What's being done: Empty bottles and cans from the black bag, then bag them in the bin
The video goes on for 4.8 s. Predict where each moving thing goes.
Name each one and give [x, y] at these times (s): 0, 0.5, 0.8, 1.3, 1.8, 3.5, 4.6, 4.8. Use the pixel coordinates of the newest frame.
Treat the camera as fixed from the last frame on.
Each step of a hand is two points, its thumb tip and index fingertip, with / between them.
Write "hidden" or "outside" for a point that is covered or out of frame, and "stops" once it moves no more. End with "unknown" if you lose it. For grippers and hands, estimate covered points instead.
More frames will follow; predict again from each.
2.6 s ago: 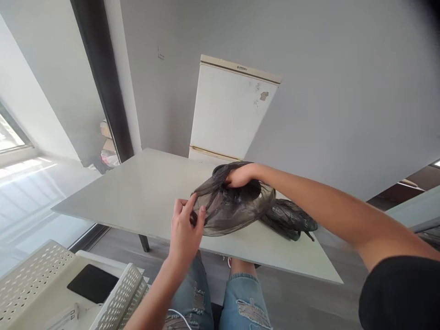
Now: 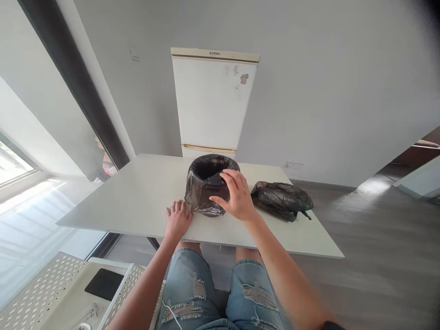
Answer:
mauve plastic bin: [212, 186] [211, 186] [211, 187] [213, 185] [216, 179] [280, 166] stops
black bin liner: [211, 185] [211, 185] [211, 185] [213, 185] [216, 178] [282, 161] stops
black plastic bag: [282, 200] [282, 200] [282, 200] [282, 200] [282, 200] hidden [223, 183] [226, 184]
left hand: [189, 210]/[186, 203] [187, 211]/[185, 203] [187, 211]/[185, 203] [187, 211]/[184, 204] [188, 209]/[185, 203] [188, 209]/[184, 202] [220, 190]/[218, 193] [213, 186]/[212, 188]
right hand: [213, 198]/[217, 179] [211, 188]/[215, 185] [210, 189]/[217, 187] [210, 188]/[218, 187] [213, 178]/[220, 178] unknown

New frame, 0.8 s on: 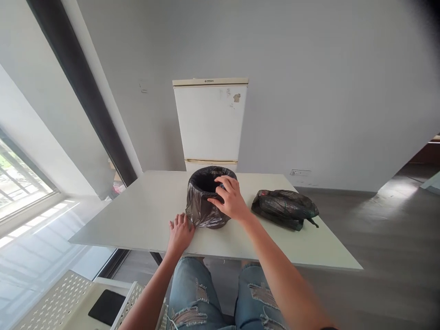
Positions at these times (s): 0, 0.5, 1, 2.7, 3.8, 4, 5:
mauve plastic bin: [210, 197] [212, 196] [215, 190] [279, 174] stops
black bin liner: [210, 195] [211, 195] [215, 189] [281, 169] stops
black plastic bag: [285, 208] [285, 208] [285, 208] hidden [225, 194] [227, 195] [231, 196]
left hand: [190, 224]/[188, 216] [190, 224]/[188, 217] [191, 222]/[188, 216] [191, 222]/[188, 215] [221, 201]/[220, 204] [214, 198]/[214, 200] [221, 203]/[221, 204]
right hand: [209, 199]/[215, 197] [209, 198]/[217, 198] [212, 189]/[219, 189] unknown

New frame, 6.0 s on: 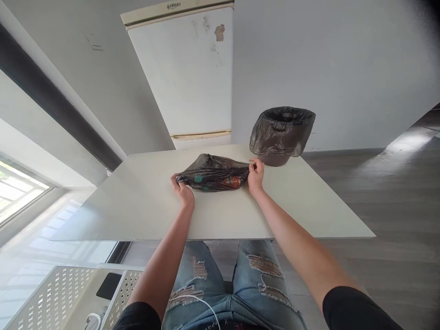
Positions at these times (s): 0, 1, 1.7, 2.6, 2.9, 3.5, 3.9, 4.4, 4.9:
clear bottle with teal cap: hidden [194, 190] [194, 190] [194, 190] [194, 190] [194, 190] [197, 191] [179, 196] [133, 192]
left hand: [181, 181]/[181, 177] [168, 182]/[171, 184] [199, 192]/[201, 188] [201, 200]/[203, 187] [202, 196]/[203, 189] [203, 198]/[201, 193] [201, 195]/[201, 191] [181, 203]/[174, 199] [137, 180]/[124, 175]
right hand: [252, 164]/[249, 162] [243, 174]/[239, 163] [228, 185]/[222, 183] [216, 205]/[226, 208] [218, 190]/[230, 197] [237, 169]/[244, 180] stops

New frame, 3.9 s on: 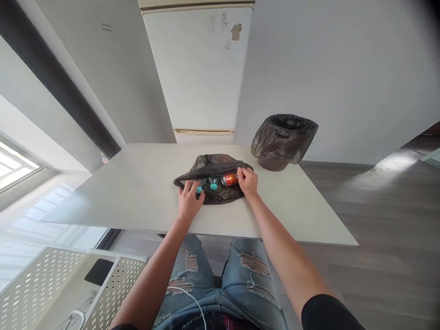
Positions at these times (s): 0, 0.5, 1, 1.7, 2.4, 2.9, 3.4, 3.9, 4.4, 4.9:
clear bottle with teal cap: [201, 186] [208, 187] [139, 180] [139, 175] [144, 157] [146, 152] stops
orange soda can: [230, 180] [230, 180] [230, 180] [230, 180] [230, 180] [230, 180] [229, 179] [233, 173] [224, 187] [195, 183]
left hand: [200, 190]/[201, 186] [185, 195]/[179, 191] [140, 169]/[127, 162] [155, 181]/[139, 176] [158, 166]/[146, 162] [159, 162]/[148, 160] unknown
right hand: [239, 168]/[243, 179] [239, 168]/[243, 178] [239, 169]/[242, 179] [239, 169]/[244, 179] [239, 170]/[243, 180] [232, 174]/[238, 183] [226, 181]/[229, 175] [233, 178]/[234, 167] [233, 199]/[221, 182] [240, 186]/[223, 170]

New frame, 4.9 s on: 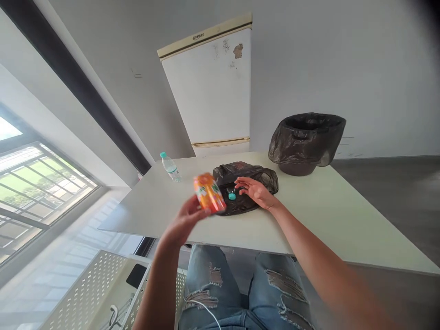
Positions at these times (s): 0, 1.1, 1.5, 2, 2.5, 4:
black plastic bag: [244, 186] [244, 186] [242, 187] [241, 185] [240, 190] [244, 196]
clear bottle with teal cap: [232, 192] [232, 192] [239, 192] [248, 185] [250, 175] [209, 200]
orange soda can: [210, 194] [195, 171] stops
left hand: [211, 205]/[212, 194] [192, 178]/[191, 172] [220, 196]/[228, 188] [218, 194]/[225, 193] [217, 188]/[220, 182] [199, 205]/[219, 197]
right hand: [256, 195]/[239, 179] [240, 192]/[234, 191] [237, 190]/[235, 190] [246, 187]/[244, 183] [269, 169]/[273, 172] [245, 190]/[251, 197]

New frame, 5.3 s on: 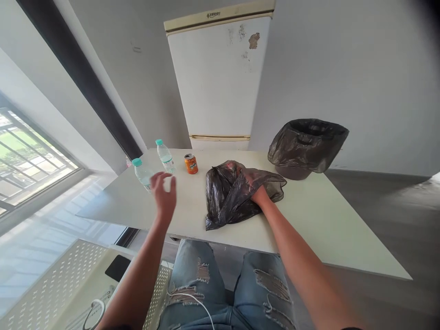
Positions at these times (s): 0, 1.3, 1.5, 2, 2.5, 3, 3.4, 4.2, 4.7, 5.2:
black plastic bag: [237, 192] [248, 193] [251, 196] [262, 195] [257, 196] [250, 199] [247, 209] [256, 229] [256, 227] [236, 211]
orange soda can: hidden [265, 186] [286, 213] [193, 199] [185, 187] stops
left hand: [174, 178]/[173, 176] [235, 180]/[239, 175] [235, 180]/[239, 175] [235, 181]/[238, 176] [235, 182]/[238, 177] [236, 180]/[240, 174] [238, 178]/[244, 174] [228, 169]/[231, 169] [230, 194]/[227, 185] [220, 174]/[219, 166]
right hand: [242, 184]/[239, 173] [267, 190]/[270, 186] [288, 213]/[293, 207] [186, 198]/[193, 188] [175, 184]/[183, 177] [257, 215]/[259, 209] [250, 239]/[249, 237] [257, 177]/[262, 181] [259, 178]/[254, 179] [269, 173]/[267, 177]

